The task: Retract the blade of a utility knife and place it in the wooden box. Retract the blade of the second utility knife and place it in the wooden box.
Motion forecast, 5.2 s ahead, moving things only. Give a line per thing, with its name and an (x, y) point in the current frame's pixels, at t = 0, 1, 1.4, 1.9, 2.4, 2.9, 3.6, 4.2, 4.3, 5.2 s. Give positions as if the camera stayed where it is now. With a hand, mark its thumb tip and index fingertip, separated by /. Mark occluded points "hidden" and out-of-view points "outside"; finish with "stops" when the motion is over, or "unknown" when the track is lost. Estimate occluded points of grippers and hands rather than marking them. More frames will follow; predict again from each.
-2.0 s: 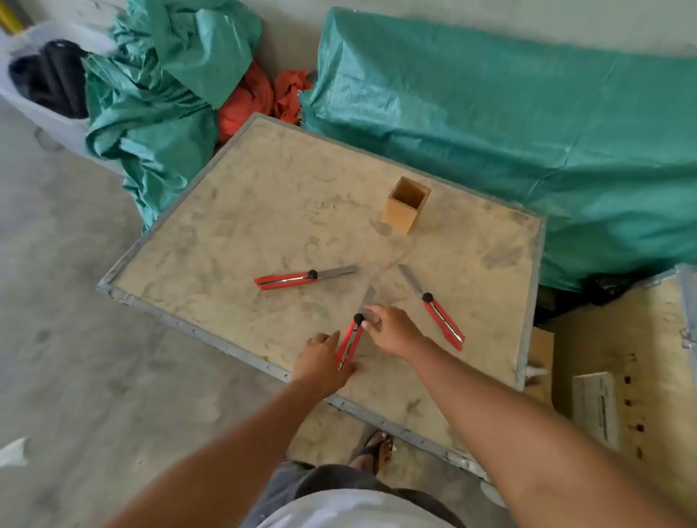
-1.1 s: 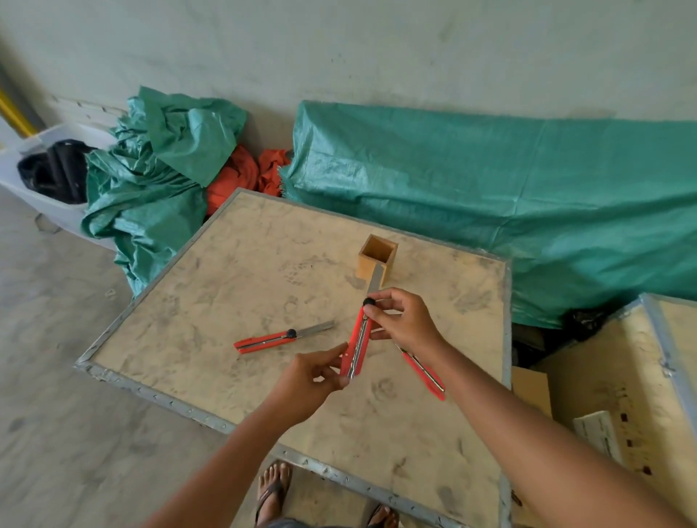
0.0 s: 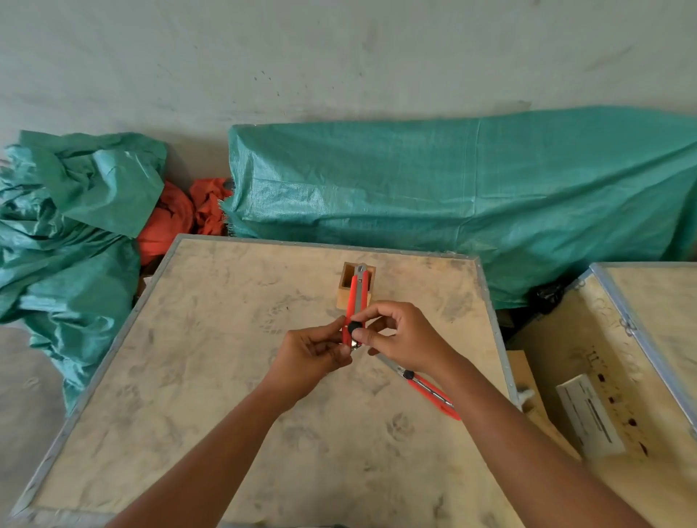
red utility knife: (356, 302) (378, 253) (366, 266) stops
red utility knife: (272, 403) (272, 403) (272, 403) (272, 403) (272, 403) (272, 410) (360, 342) (385, 320) (384, 319) (379, 291)
left hand: (347, 351)/(349, 321) (362, 284)/(341, 258) (360, 289)/(350, 265) (343, 296)/(334, 281) (254, 416)/(248, 390) (248, 436)/(250, 413) (344, 396)/(342, 361) (388, 392)/(386, 356) (388, 390)/(385, 354) (373, 337)/(367, 307)
right hand: (355, 333)/(353, 321) (381, 261)/(376, 247) (371, 268)/(365, 259) (367, 285)/(365, 273) (286, 397)/(290, 383) (283, 393)/(287, 385) (374, 320)/(365, 305) (393, 358)/(378, 343) (387, 358)/(378, 347) (378, 299)/(377, 294)

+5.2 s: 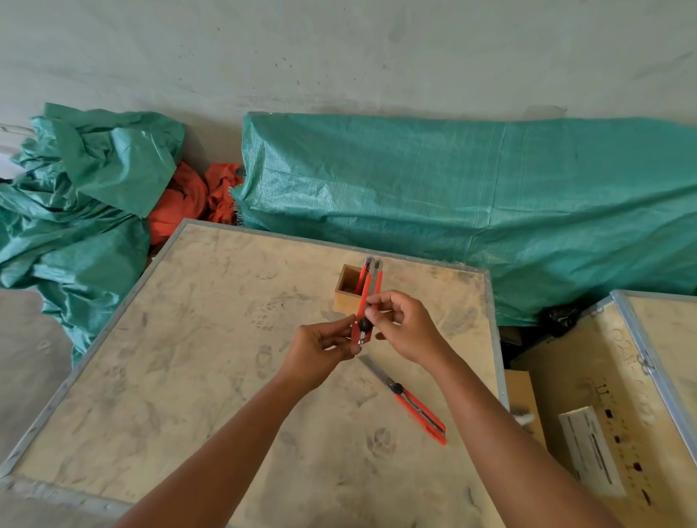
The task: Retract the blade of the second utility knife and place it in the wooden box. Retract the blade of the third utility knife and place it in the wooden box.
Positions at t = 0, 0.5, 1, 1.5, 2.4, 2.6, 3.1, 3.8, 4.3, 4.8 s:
red utility knife: (369, 302) (368, 256) (353, 270) stops
red utility knife: (416, 408) (416, 408) (416, 408) (416, 408) (411, 420) (408, 416) (398, 360) (394, 353) (390, 354) (383, 341)
left hand: (356, 351)/(355, 318) (353, 288)/(339, 261) (354, 299)/(344, 276) (349, 325)/(335, 304) (383, 381)/(384, 369) (382, 374)/(382, 360) (386, 398)/(385, 376) (378, 392)/(381, 371) (379, 399)/(383, 372) (371, 386)/(375, 360)
right hand: (367, 310)/(367, 305) (371, 265)/(369, 253) (360, 280)/(354, 267) (392, 317)/(388, 303) (405, 402)/(399, 390) (402, 397)/(397, 384) (402, 342)/(403, 330) (394, 386)/(388, 369) (390, 387)/(387, 370) (376, 369)/(390, 365)

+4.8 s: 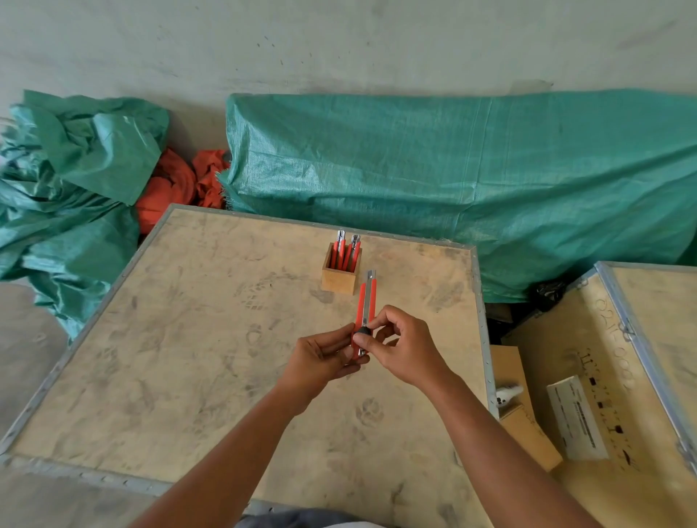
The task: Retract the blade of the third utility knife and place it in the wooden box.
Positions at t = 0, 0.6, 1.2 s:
red utility knife: (366, 310) (360, 230) (353, 241)
left hand: (354, 352)/(358, 328) (340, 267)/(340, 252) (344, 269)/(331, 250)
right hand: (359, 336)/(372, 332) (365, 243)/(362, 232) (355, 257)/(351, 244)

